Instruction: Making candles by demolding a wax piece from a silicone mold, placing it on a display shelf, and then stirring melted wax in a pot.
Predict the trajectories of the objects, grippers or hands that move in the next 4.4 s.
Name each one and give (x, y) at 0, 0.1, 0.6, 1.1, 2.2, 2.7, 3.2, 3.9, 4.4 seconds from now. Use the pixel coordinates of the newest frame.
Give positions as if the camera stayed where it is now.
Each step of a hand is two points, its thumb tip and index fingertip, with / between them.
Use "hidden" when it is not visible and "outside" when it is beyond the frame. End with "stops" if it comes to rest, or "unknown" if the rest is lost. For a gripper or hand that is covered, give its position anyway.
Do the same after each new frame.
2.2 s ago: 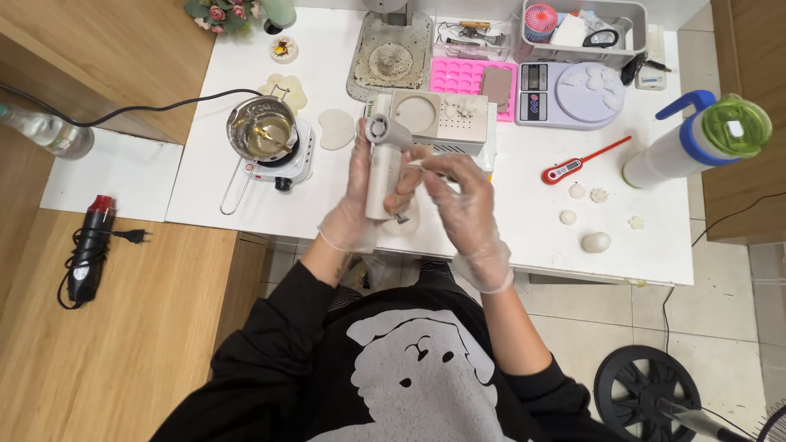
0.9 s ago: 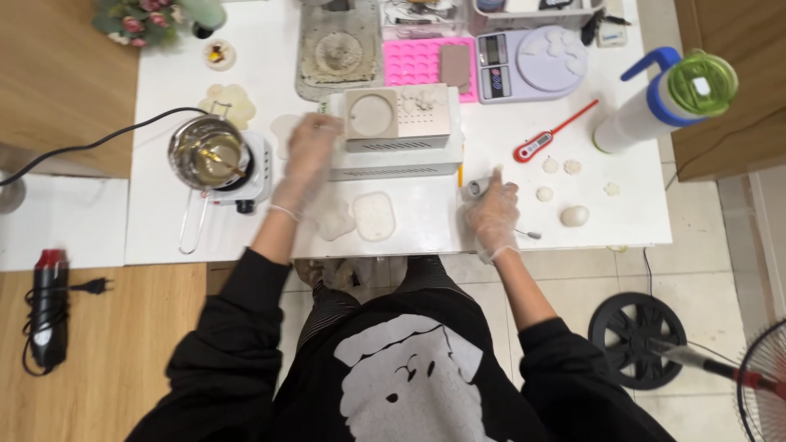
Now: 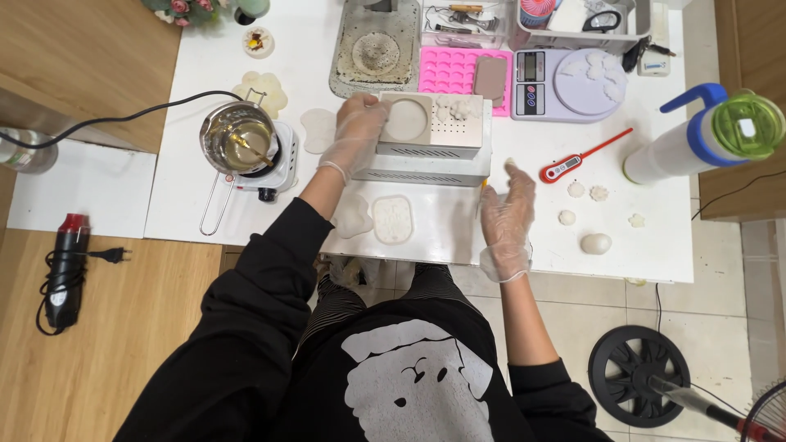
beige square silicone mold with round wax disc: (404, 119) (407, 119) (407, 132) (395, 156) (365, 195) (378, 217) (380, 218) (382, 216) (343, 186)
left hand: (388, 102)/(383, 102) (389, 110)/(378, 108) (388, 135)/(386, 134) (340, 143)/(376, 142) (326, 166)/(364, 148) (347, 170)/(380, 176) (346, 165)/(377, 180) (342, 165)/(378, 171) (283, 164)/(327, 138)
right hand: (489, 189)/(511, 164) (470, 175)/(479, 164) (430, 141)/(430, 146) (436, 156)/(429, 164) (409, 201)/(409, 182) (421, 181)/(418, 190) (422, 183)/(413, 188) (420, 180)/(414, 183) (392, 198)/(392, 197)

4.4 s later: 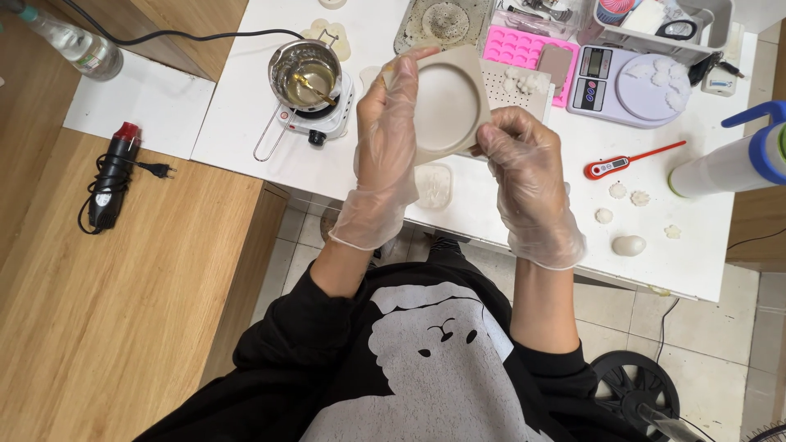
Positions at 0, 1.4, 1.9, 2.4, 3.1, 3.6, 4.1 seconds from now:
beige square silicone mold with round wax disc: (442, 106) (449, 101) (440, 84) (449, 138) (444, 178) (429, 167) (426, 168)
left hand: (406, 63)/(439, 55) (396, 72)/(428, 52) (393, 98)/(405, 51) (450, 113)/(452, 87) (442, 136)/(454, 134) (423, 114)/(437, 122) (413, 108)/(433, 120)
right hand: (483, 128)/(480, 130) (496, 129)/(502, 143) (461, 134)/(466, 128) (491, 136)/(495, 129) (474, 149)/(467, 140) (461, 149)/(460, 138) (473, 150)/(473, 150)

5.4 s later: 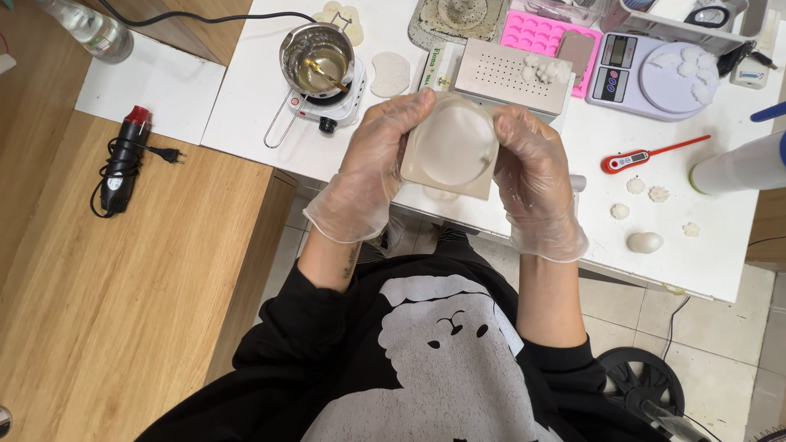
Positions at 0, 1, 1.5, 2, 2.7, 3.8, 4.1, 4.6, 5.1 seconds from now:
beige square silicone mold with round wax disc: (453, 145) (452, 117) (460, 127) (458, 159) (469, 144) (470, 156) (468, 166) (472, 136) (470, 126)
left hand: (424, 89)/(456, 103) (403, 80)/(442, 83) (415, 87)/(452, 93) (436, 98)/(464, 110) (437, 108)/(448, 108) (441, 109)/(463, 106) (448, 112)/(469, 125) (425, 99)/(452, 111) (422, 120)/(429, 121)
right hand: (508, 119)/(483, 118) (512, 133)/(474, 125) (512, 132)/(476, 114) (515, 135)/(492, 152) (523, 126)/(518, 135) (514, 131)/(511, 139) (510, 148)/(513, 152) (527, 127)/(521, 133) (528, 122)/(528, 126)

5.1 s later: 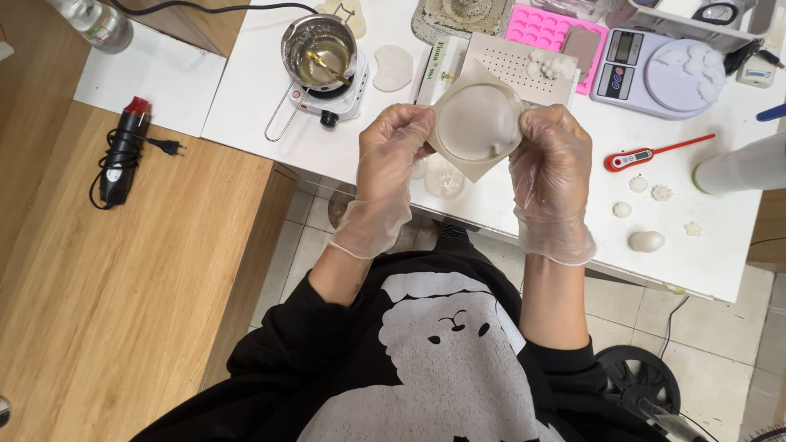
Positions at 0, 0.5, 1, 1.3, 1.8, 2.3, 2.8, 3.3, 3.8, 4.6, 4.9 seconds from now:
beige square silicone mold with round wax disc: (476, 122) (481, 120) (473, 122) (473, 120) (476, 130) (484, 154) (480, 157) (476, 156) (471, 163) (481, 139) (479, 131)
left hand: (427, 115)/(434, 116) (425, 110)/(437, 113) (427, 107)/(429, 117) (429, 105)/(429, 118) (430, 107)/(433, 120) (464, 132)/(459, 133) (445, 125)/(447, 133) (440, 118)/(447, 126) (443, 116)/(454, 120) (468, 89)/(482, 93) (455, 85)/(473, 86)
right hand: (536, 118)/(535, 122) (530, 117)/(519, 112) (525, 119)/(529, 128) (525, 116)/(527, 126) (554, 110)/(503, 118) (526, 115)/(516, 125) (519, 118)/(506, 128) (523, 115)/(504, 118) (516, 120)/(484, 128) (532, 109)/(498, 98) (528, 108)/(502, 97)

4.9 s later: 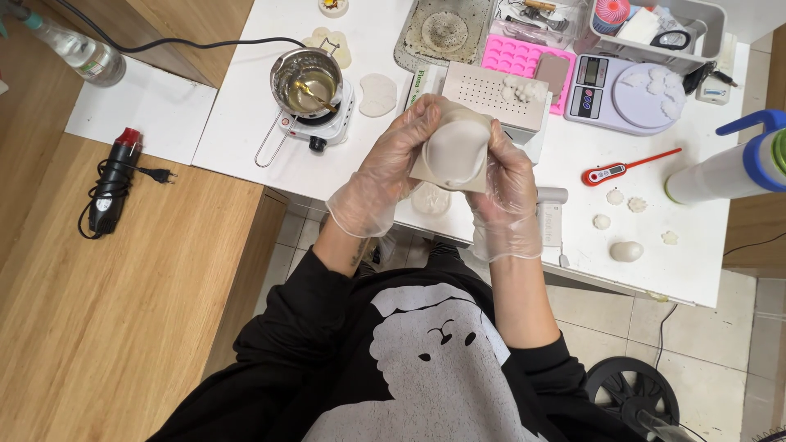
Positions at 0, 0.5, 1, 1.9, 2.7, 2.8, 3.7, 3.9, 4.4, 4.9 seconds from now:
beige square silicone mold with round wax disc: (456, 149) (457, 158) (457, 165) (460, 162) (461, 151) (464, 150) (448, 139) (451, 133) (465, 120) (460, 127)
left hand: (430, 107)/(447, 107) (429, 135)/(446, 116) (430, 148)/(443, 138) (423, 159)/(434, 120) (431, 161)/(440, 158) (430, 160)/(438, 154) (416, 164)/(419, 127) (415, 159)/(416, 124) (449, 165)/(459, 162) (452, 166)/(459, 164)
right hand: (500, 126)/(475, 116) (488, 130)/(473, 121) (492, 129)/(471, 127) (499, 129)/(474, 130) (509, 125)/(482, 123) (511, 124)/(481, 120) (493, 127)/(469, 116) (501, 123)/(471, 112) (527, 122)/(501, 119) (520, 119)/(496, 121)

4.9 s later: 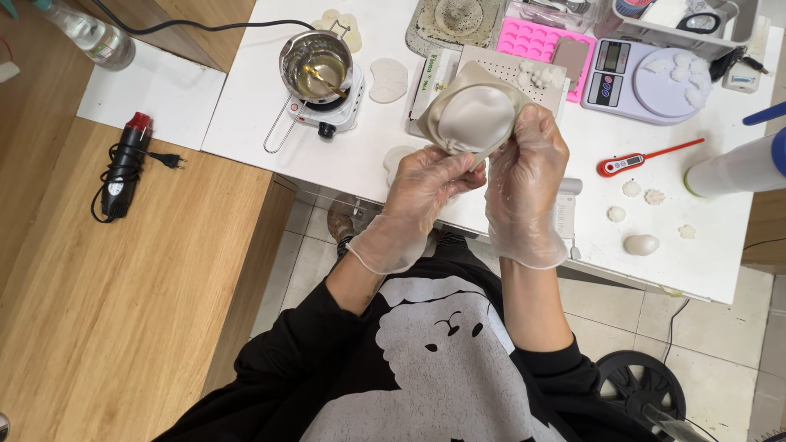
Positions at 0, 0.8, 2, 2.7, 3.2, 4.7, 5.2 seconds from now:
beige square silicone mold with round wax disc: (474, 117) (457, 109) (478, 115) (456, 148) (453, 109) (466, 115) (465, 122)
left hand: (465, 156)/(472, 155) (448, 153)/(459, 135) (438, 57)/(461, 70) (455, 93)/(472, 127) (443, 104)/(456, 106) (475, 146)/(471, 145) (475, 152)/(470, 150)
right hand: (538, 109)/(512, 111) (501, 116)/(478, 104) (528, 121)/(517, 128) (501, 122)/(486, 126) (460, 122)/(495, 89) (485, 122)/(482, 107) (487, 121)/(478, 118)

